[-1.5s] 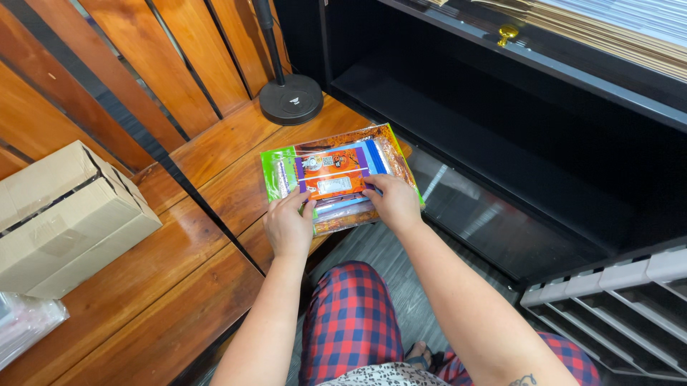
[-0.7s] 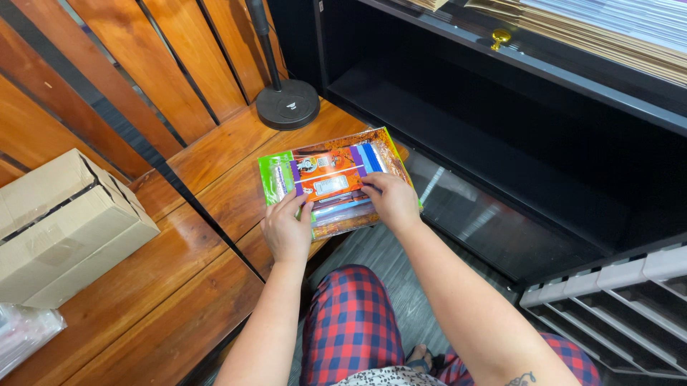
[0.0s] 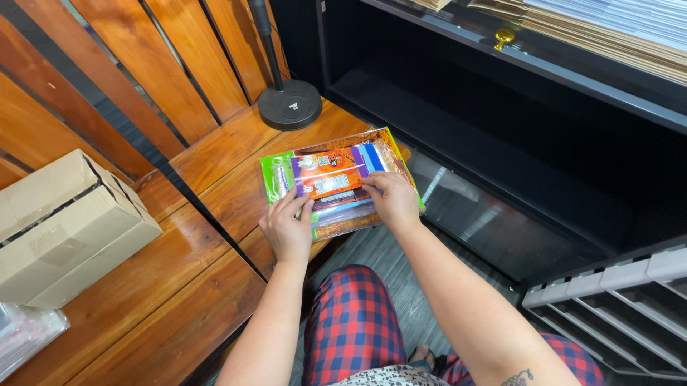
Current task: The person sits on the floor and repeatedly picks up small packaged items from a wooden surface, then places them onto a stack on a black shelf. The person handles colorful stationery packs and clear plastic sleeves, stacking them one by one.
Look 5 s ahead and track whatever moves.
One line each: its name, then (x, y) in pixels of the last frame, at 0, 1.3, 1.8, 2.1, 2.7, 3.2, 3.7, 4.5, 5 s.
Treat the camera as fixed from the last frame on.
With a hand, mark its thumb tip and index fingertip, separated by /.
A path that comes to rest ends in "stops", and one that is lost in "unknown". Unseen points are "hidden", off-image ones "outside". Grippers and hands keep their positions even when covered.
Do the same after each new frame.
orange and purple ghost packet: (330, 173) outside outside outside outside outside outside stops
orange-edged printed packet: hidden (415, 161) (415, 161) (415, 161) (415, 161) (415, 161) (415, 161) (415, 161) (369, 182)
left hand: (311, 201)/(308, 197) (473, 5)/outside outside outside outside outside outside (306, 209)/(297, 194) (325, 210)/(311, 191)
right hand: (364, 187)/(364, 182) (607, 2)/outside outside outside outside outside outside (445, 154)/(443, 149) (375, 200)/(372, 179)

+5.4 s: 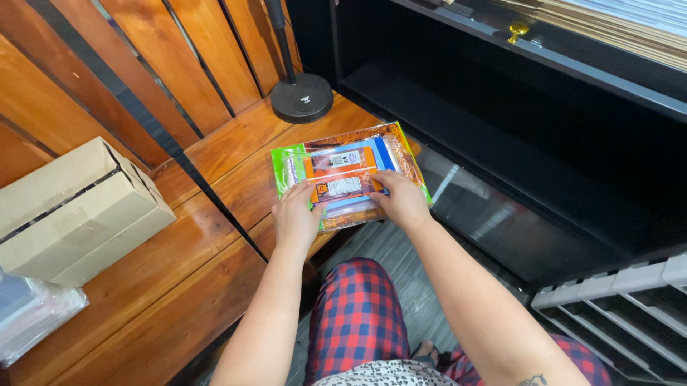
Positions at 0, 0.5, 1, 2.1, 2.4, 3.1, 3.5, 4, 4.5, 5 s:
orange-edged printed packet: (341, 174) (343, 174) (341, 171) (340, 171) (340, 170) (342, 163) (375, 124) outside outside outside
left hand: (324, 204)/(314, 186) (325, 206)/(313, 184) (325, 203)/(312, 180) (320, 198)/(315, 184) (319, 195)/(313, 182) (322, 189)/(313, 176) (340, 158)/(335, 142) (451, 29)/(453, 4) outside outside
right hand: (373, 195)/(373, 175) (375, 193)/(374, 175) (373, 194)/(374, 173) (373, 190)/(373, 176) (373, 186)/(374, 174) (378, 178)/(379, 166) (412, 145)/(412, 131) (575, 24)/(588, 4) outside outside

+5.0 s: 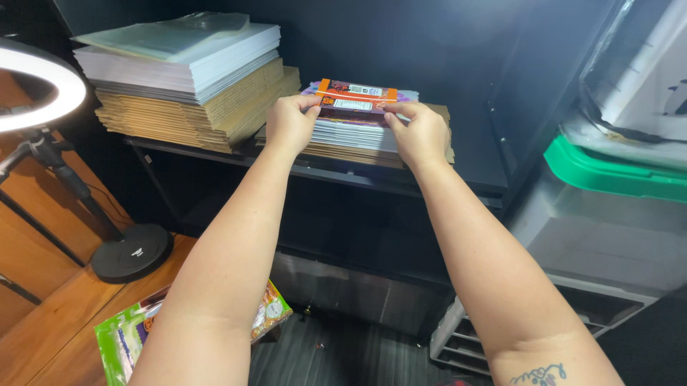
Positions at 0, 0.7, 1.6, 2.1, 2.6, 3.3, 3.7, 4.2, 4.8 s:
orange-edged printed packet: (355, 98) (357, 108) (356, 125) stops
orange and purple pumpkin packet: (150, 323) (150, 323) (150, 323) (150, 323) (150, 323) (150, 323) (148, 355) (138, 360) (120, 367)
left hand: (316, 111)/(322, 100) (321, 119)/(325, 111) (278, 234)/(265, 205) (164, 367)/(148, 353) (168, 378)/(160, 357) (177, 378)/(171, 362) (180, 378)/(172, 362) (180, 375)/(171, 367) (171, 368)/(164, 363)
right hand: (389, 116)/(385, 107) (386, 125)/(384, 118) (365, 155)/(369, 145) (285, 251)/(281, 246) (235, 329)/(226, 315) (237, 332)/(229, 314) (237, 333)/(231, 316) (233, 330)/(230, 319) (228, 327)/(223, 321)

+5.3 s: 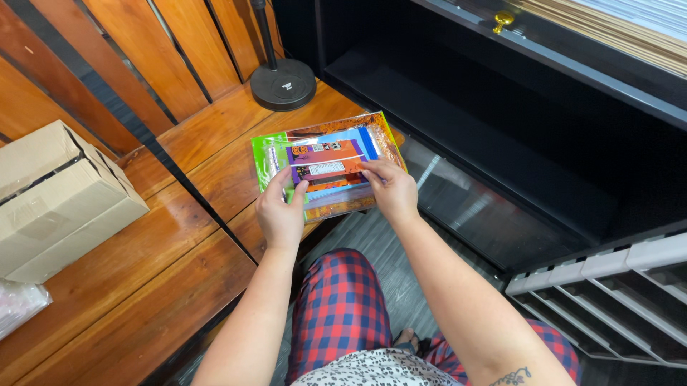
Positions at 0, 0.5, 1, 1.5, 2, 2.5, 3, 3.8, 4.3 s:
orange and purple pumpkin packet: (326, 160) (347, 126) outside outside outside outside outside outside outside
left hand: (306, 184)/(290, 168) (321, 160)/(311, 153) (431, 44)/(428, 38) outside outside outside outside (387, 123)/(391, 106) (318, 205)/(319, 186)
right hand: (365, 172)/(362, 164) (392, 144)/(390, 135) (548, 39)/(554, 28) outside outside outside outside (558, 63)/(564, 46) (374, 182)/(371, 172)

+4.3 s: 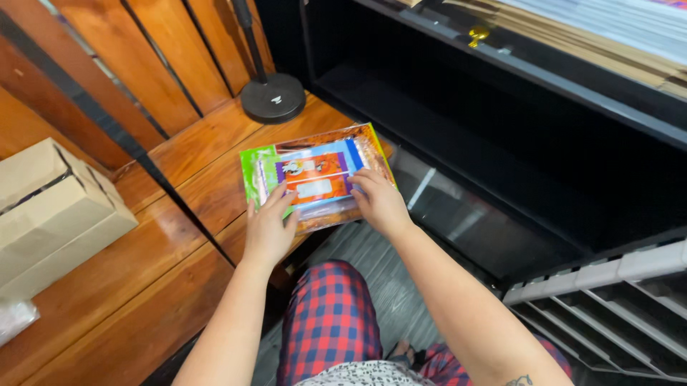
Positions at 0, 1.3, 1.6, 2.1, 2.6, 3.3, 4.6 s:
orange and purple ghost packet: (315, 179) (315, 179) (318, 182) (317, 184) (316, 183) (330, 160) outside
left hand: (297, 214)/(297, 196) (299, 215)/(299, 200) (300, 213)/(299, 200) (299, 214)/(295, 197) (299, 214)/(293, 197) (297, 176)/(296, 164) outside
right hand: (352, 191)/(349, 181) (350, 202)/(348, 183) (350, 202)/(348, 183) (349, 203)/(347, 184) (349, 202)/(346, 191) (361, 159)/(361, 153) outside

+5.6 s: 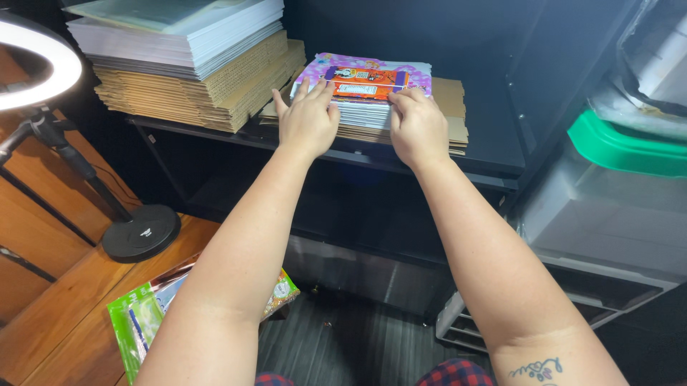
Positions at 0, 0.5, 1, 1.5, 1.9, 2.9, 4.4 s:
orange and purple ghost packet: (365, 85) (368, 102) stops
blue and green plastic pouch: (164, 299) (164, 299) (164, 299) (186, 316) (187, 314) (184, 316) (243, 146)
left hand: (332, 107)/(334, 87) (318, 134)/(299, 98) (186, 332)/(169, 319) (178, 361)/(160, 346) (176, 365)/(152, 351) (181, 360)/(158, 358) (200, 178)/(180, 161)
right hand: (394, 105)/(389, 97) (394, 111)/(398, 88) (355, 219)/(349, 214) (275, 289)/(270, 278) (264, 300)/(261, 281) (266, 297)/(264, 280) (360, 143)/(363, 126)

